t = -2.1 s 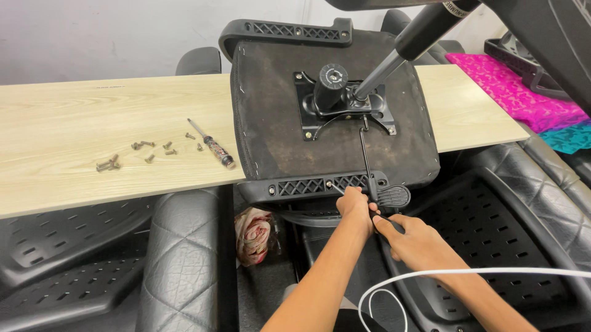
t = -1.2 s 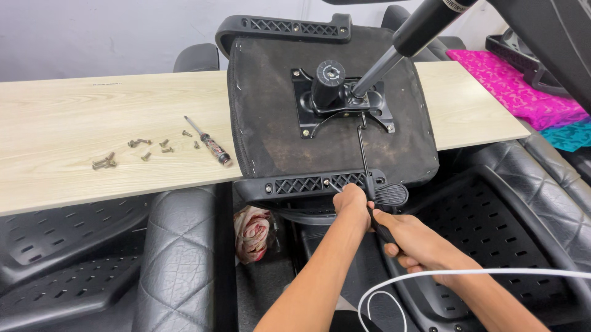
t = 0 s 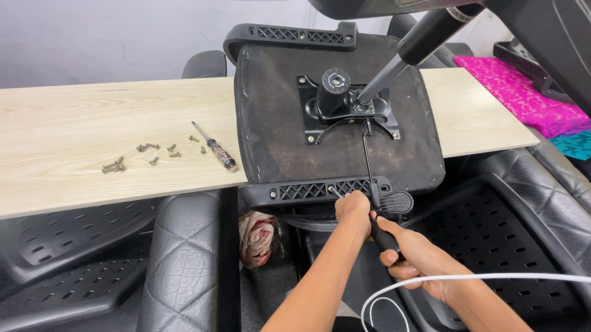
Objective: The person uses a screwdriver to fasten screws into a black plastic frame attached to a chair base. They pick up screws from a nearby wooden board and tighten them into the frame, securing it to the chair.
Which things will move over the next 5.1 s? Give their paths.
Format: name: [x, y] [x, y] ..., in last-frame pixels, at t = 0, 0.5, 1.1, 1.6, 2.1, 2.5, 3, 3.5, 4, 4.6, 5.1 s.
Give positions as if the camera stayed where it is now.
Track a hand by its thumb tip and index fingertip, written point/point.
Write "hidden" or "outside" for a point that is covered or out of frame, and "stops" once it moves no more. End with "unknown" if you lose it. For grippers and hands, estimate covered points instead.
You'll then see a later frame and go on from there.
black-handled flathead screwdriver: [372, 221] [370, 217] [366, 199] [371, 190] [361, 192] [365, 192] [369, 189] [374, 188] [369, 193] [367, 195] [365, 199]
left hand: [347, 192]/[364, 203] [336, 186]/[357, 191] [343, 181]/[354, 188] [349, 182]/[351, 184] [344, 183]/[343, 184] [339, 183]/[342, 184] [343, 179]/[348, 182] [346, 179]/[347, 179] [342, 179]/[344, 181] [329, 189]/[348, 192] [341, 195]/[331, 197]
right hand: [382, 217]/[387, 246] [384, 214]/[375, 233] [372, 203]/[388, 196] [371, 202]/[374, 184] [371, 176]/[382, 186] [373, 197]/[383, 183] [378, 197]/[391, 181] [378, 196]/[393, 177] [376, 207]/[392, 180] [376, 201]/[391, 192] [383, 205]/[383, 204]

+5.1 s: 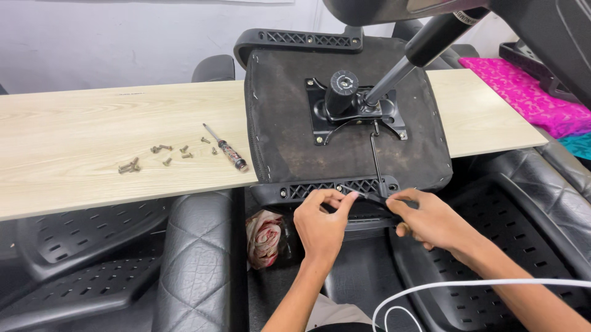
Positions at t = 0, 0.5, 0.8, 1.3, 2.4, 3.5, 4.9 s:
black-handled flathead screwdriver: [375, 199] [411, 199] [401, 182] [402, 173] [379, 206] [377, 193] [387, 186]
left hand: [352, 195]/[342, 198] [378, 190]/[374, 191] [396, 190]/[389, 190] [397, 192]/[387, 194] [323, 191]/[312, 194] [395, 205]/[380, 188] [402, 189]/[393, 183]
right hand: [393, 205]/[393, 204] [403, 225]/[396, 220] [415, 188]/[415, 212] [416, 198]/[407, 201] [391, 222]/[386, 200] [385, 191]/[383, 201] [394, 175]/[413, 182]

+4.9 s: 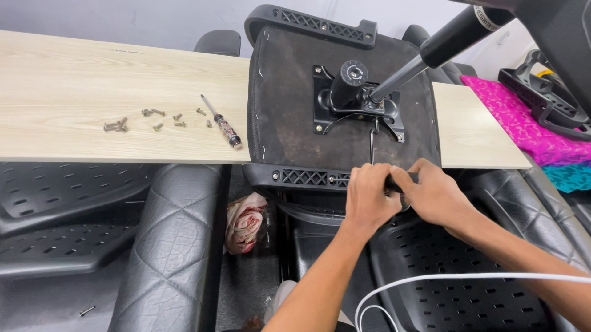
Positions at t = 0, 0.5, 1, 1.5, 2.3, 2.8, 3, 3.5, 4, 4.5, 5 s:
black-handled flathead screwdriver: [385, 183] [386, 193] [379, 199] [381, 211] [383, 197] [378, 189] [379, 189] [381, 197] [371, 201] [367, 208] [373, 204]
left hand: [399, 187]/[391, 180] [399, 205]/[398, 192] [400, 211]/[397, 205] [391, 206]/[383, 206] [392, 192]/[387, 194] [386, 184]/[381, 189] [392, 191]/[384, 189] [387, 200]/[379, 201] [382, 205]/[376, 202] [387, 209]/[373, 204] [389, 202]/[384, 200]
right hand: [394, 171]/[411, 182] [391, 206]/[414, 192] [386, 218]/[405, 200] [382, 205]/[393, 229] [384, 189]/[396, 205] [379, 193]/[400, 194] [389, 172]/[391, 197] [378, 198]/[390, 198] [369, 217]/[389, 200] [377, 200]/[371, 225] [370, 219]/[382, 195]

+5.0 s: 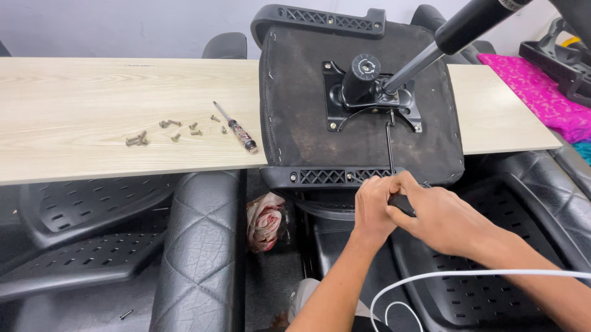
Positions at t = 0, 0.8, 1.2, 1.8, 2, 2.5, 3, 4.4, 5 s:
black-handled flathead screwdriver: [390, 196] [393, 189] [397, 186] [398, 192] [392, 198] [389, 202] [387, 193] [214, 156] [213, 174]
left hand: [406, 193]/[401, 191] [415, 195]/[402, 185] [412, 191]/[404, 178] [409, 188]/[406, 191] [411, 193]/[403, 197] [407, 194]/[398, 197] [401, 191]/[392, 189] [148, 165]/[138, 152] [141, 149]/[133, 139]
right hand: [388, 212]/[399, 186] [398, 174]/[402, 197] [402, 204]/[414, 176] [403, 206]/[415, 186] [403, 221]/[401, 196] [391, 220]/[395, 193] [392, 188]/[401, 197] [196, 156]/[200, 157] [196, 178]/[204, 184]

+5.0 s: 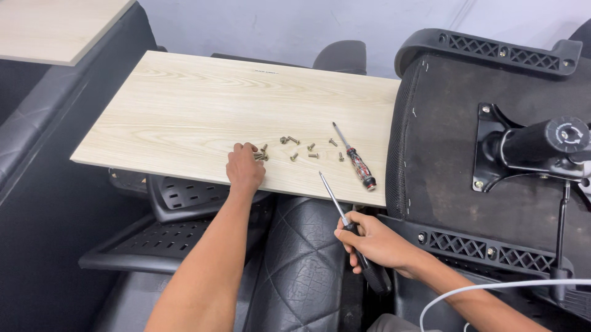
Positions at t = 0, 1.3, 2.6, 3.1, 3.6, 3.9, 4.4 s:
black-handled flathead screwdriver: [352, 231] [589, 310] outside outside outside outside outside
brass-toned metal screw: [258, 156] [561, 268] outside outside [578, 264] hidden hidden
left hand: [261, 164]/[255, 152] [559, 269]/[543, 265] [554, 280]/[556, 224] [555, 277]/[561, 245] [554, 280]/[556, 244] [553, 281]/[557, 245] outside
right hand: [335, 232]/[338, 237] [563, 290]/[547, 281] outside outside [582, 268]/[582, 263] [575, 269]/[589, 270] outside

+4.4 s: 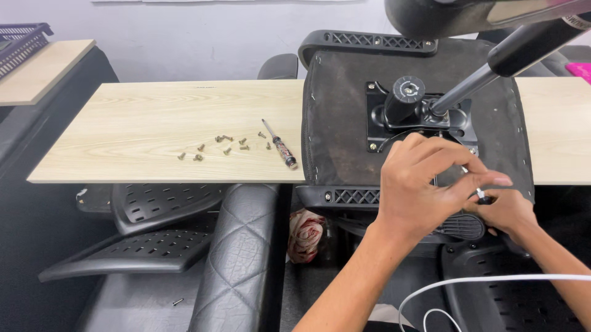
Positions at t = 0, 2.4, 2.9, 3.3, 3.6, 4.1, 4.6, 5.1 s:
black-handled flathead screwdriver: [485, 201] hidden hidden hidden hidden hidden hidden [573, 299]
left hand: [493, 179]/[472, 176] [564, 240]/[523, 231] [553, 250]/[522, 224] [532, 249]/[508, 230] [520, 236]/[489, 231] [531, 236]/[491, 226] [514, 245]/[517, 237] [461, 259]/[428, 255]

